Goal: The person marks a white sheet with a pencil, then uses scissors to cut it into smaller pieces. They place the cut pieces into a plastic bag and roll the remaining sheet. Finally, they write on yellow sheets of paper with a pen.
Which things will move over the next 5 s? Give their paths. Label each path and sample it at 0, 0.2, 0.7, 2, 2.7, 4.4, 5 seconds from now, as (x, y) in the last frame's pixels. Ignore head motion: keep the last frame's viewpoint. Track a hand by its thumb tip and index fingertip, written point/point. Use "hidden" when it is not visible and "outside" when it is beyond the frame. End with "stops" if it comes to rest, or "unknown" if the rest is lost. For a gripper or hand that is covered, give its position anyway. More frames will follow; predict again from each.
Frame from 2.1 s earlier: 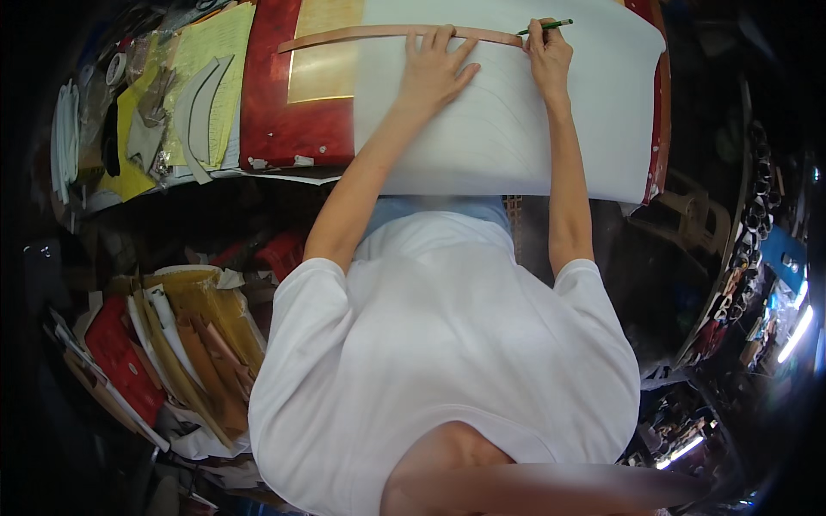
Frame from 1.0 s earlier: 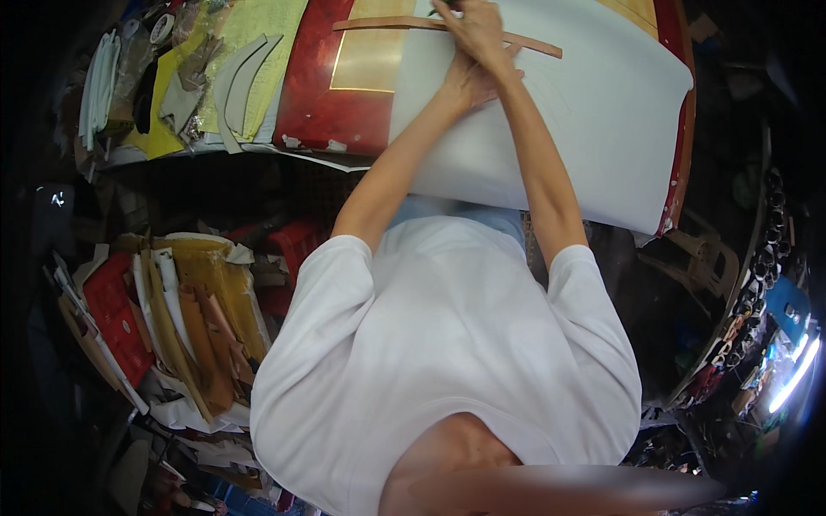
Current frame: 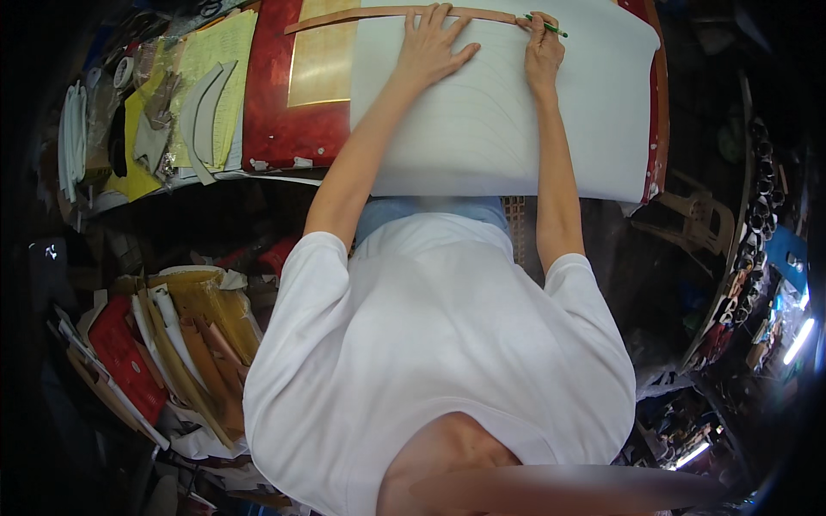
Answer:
green pencil: (546, 26) (543, 25) (545, 28) (548, 18) (538, 17) outside hidden
long tan template strip: (410, 10) (417, 12) (403, 12) (399, 1) (403, 1) (344, 67) (319, 54)
left hand: (477, 46)/(469, 15) (476, 48)/(468, 18) (479, 48)/(470, 18) (476, 38)/(466, 7) (477, 37)/(466, 8) (390, 37)/(383, 25) (361, 31)/(334, 18)
right hand: (538, 17)/(534, 17) (535, 17)/(531, 17) (533, 16)/(530, 15) (538, 8)/(535, 10) (530, 7)/(526, 6) outside outside

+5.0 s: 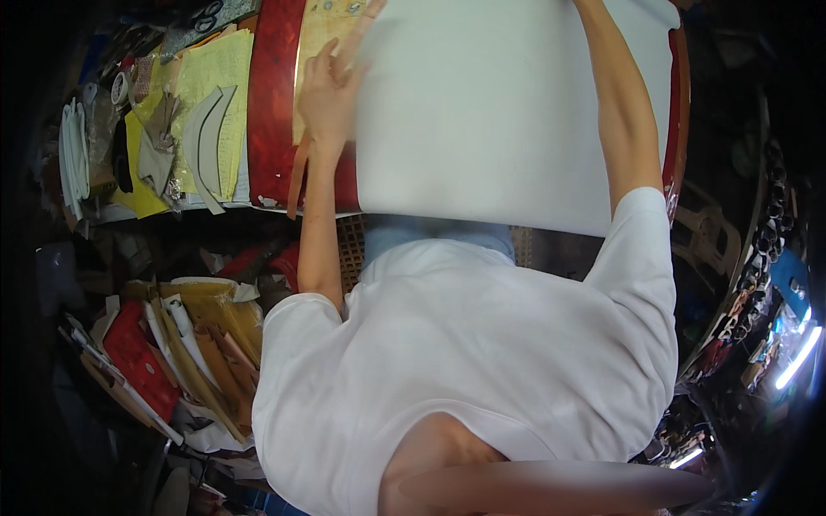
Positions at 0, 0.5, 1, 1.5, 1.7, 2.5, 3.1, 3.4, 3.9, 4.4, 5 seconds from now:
green pencil: hidden hidden (515, 141) (518, 143) (514, 145) (532, 149) (542, 150) (539, 150) (480, 152) (506, 167) (492, 155)
long tan template strip: (323, 88) (333, 111) (321, 126) (324, 122) (325, 121) (323, 120) (324, 118) (332, 111) (294, 89) (308, 74) (250, 81)
left hand: (367, 61)/(337, 44) (390, 58)/(372, 48) (383, 53)/(372, 46) (381, 52)/(369, 45) (381, 50)/(369, 44) (385, 52)/(365, 40) (385, 53)/(360, 42) (391, 43)/(375, 38) outside outside (283, 22)/(281, 11)
right hand: outside outside (493, 135)/(488, 139) (494, 133)/(489, 137) (493, 133)/(488, 137) (507, 138)/(501, 145) (525, 135)/(522, 142) (521, 136)/(520, 137) (455, 146)/(452, 152) (478, 155)/(477, 165) (473, 141)/(465, 135)

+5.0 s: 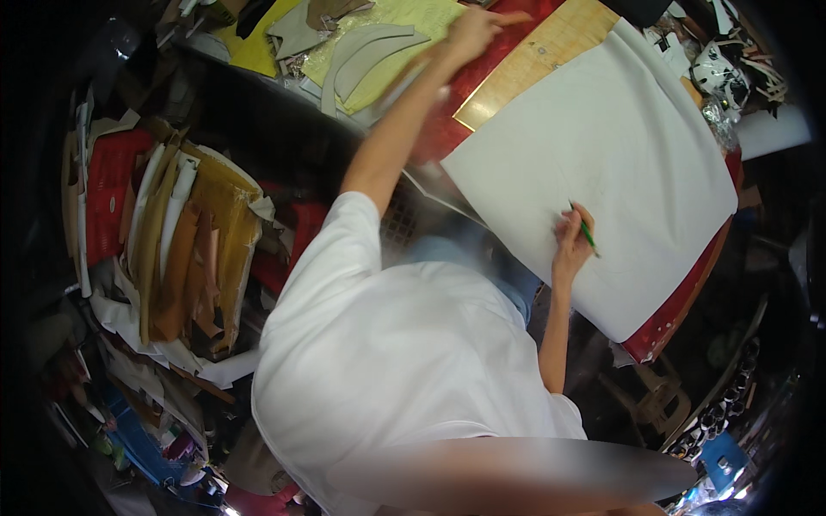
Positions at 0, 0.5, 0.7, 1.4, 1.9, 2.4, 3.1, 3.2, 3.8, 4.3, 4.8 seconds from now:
green pencil: (585, 228) (438, 55) (431, 56) (404, 59) stops
long tan template strip: (445, 46) (428, 64) (379, 58) (375, 60) stops
blue-handled scissors: hidden hidden hidden outside (590, 180) (612, 250) (604, 298) (593, 309) (524, 383) (535, 376) (539, 370)
large white sheet: (600, 174) (600, 174) (600, 174) (600, 174) (600, 174) (600, 174) (600, 174) (600, 174) (557, 238) (554, 240) (551, 239)
left hand: (500, 32)/(502, 23) (431, 68)/(432, 60) (407, 63)/(404, 50) outside (549, 201)/(569, 210) (524, 307)/(536, 295) (558, 305)/(563, 302) (558, 315)/(563, 318) (570, 342)/(569, 334) (564, 345)/(558, 339) (558, 346)/(552, 339)
right hand: (574, 213)/(568, 205) (439, 57)/(437, 44) (447, 61)/(446, 45) (544, 155)/(546, 152) (614, 223)/(592, 196) (612, 274)/(630, 271) (605, 335)/(599, 320) (593, 345)/(585, 324) (506, 390)/(497, 389) (516, 382)/(510, 376) (519, 374)/(510, 375)

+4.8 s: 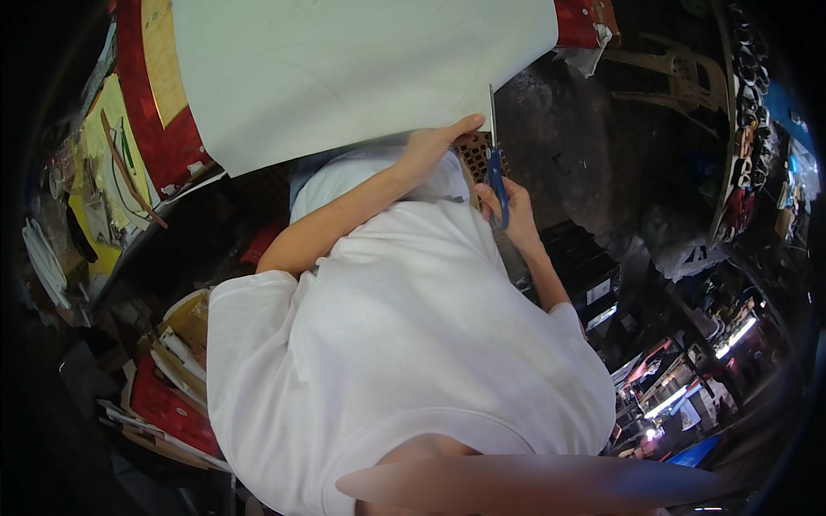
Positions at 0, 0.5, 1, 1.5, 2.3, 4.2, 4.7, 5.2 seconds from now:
blue-handled scissors: (494, 157) (492, 130) (496, 106) (493, 78) (478, 47) outside outside (417, 56)
large white sheet: (365, 49) (365, 51) (365, 54) (359, 51) (357, 46) (359, 29) (357, 26) (355, 14)
left hand: (477, 118)/(471, 117) (478, 128)/(472, 130) (476, 140)/(474, 140) (461, 161)/(457, 153) (434, 184)/(430, 167) (455, 36)/(458, 19) (464, 37)/(459, 27) (293, 83)/(292, 95)
right hand: (474, 185)/(475, 190) (471, 153)/(471, 166) (478, 127)/(477, 143) (483, 104)/(491, 125) (477, 58)/(467, 85) outside (472, 1)/outside (425, 74)/(452, 104)

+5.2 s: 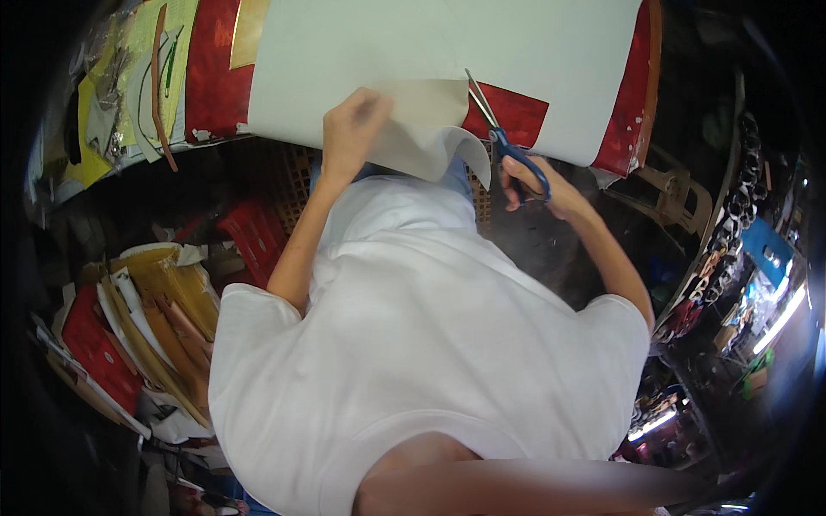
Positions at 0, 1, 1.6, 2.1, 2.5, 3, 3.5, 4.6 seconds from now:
blue-handled scissors: (501, 137) (457, 110) (469, 71) (477, 38) (497, 18) (514, 6) outside outside
large white sheet: (445, 52) (448, 21) (451, 15) (454, 6) (456, 3) (455, 2) outside (447, 0)
left hand: (388, 102)/(379, 112) (346, 82)/(366, 70) (342, 87)/(358, 86) (342, 89)/(344, 97) (343, 90)/(340, 100) stops
right hand: (505, 159)/(506, 186) (443, 119)/(438, 145) (462, 72)/(449, 108) (473, 28)/(457, 66) (502, 9)/(499, 43) (508, 9)/(529, 44) outside outside

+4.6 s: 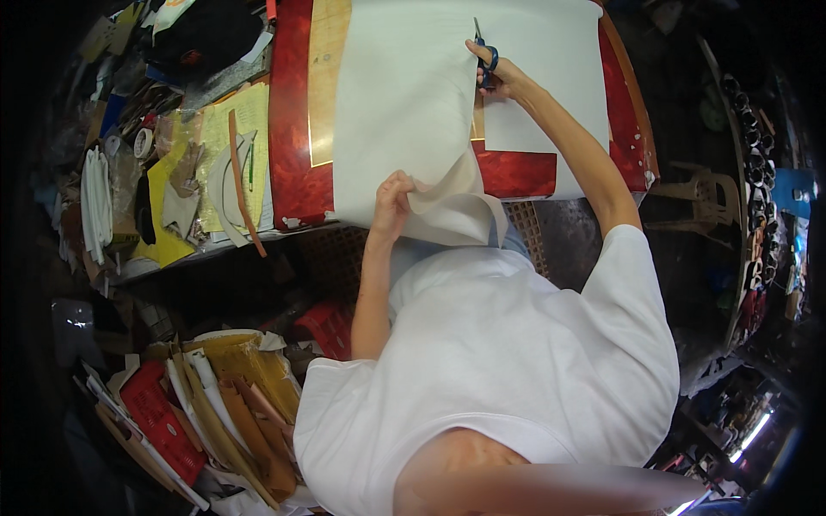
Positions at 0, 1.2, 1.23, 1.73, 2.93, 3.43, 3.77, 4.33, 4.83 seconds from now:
blue-handled scissors: (481, 49) (497, 11) (499, 10) (498, 6) (449, 3) (425, 4) (410, 6) (382, 9) (507, 16)
large white sheet: (462, 93) (473, 113) stops
left hand: (405, 181)/(405, 191) (479, 69)/(462, 66) (479, 69)/(462, 66) (479, 69)/(468, 57) (483, 71)/(473, 57) (485, 70)/(474, 56) (485, 70)/(474, 56) (486, 71)/(473, 58) (440, 79)/(429, 67)
right hand: (465, 39)/(474, 66) (506, 19)/(533, 36) (508, 20)/(535, 34) (519, 25)/(536, 21) (473, 19)/(494, 13) (446, 18)/(468, 14) (431, 20)/(453, 14) (402, 21)/(424, 15) (521, 47)/(530, 44)

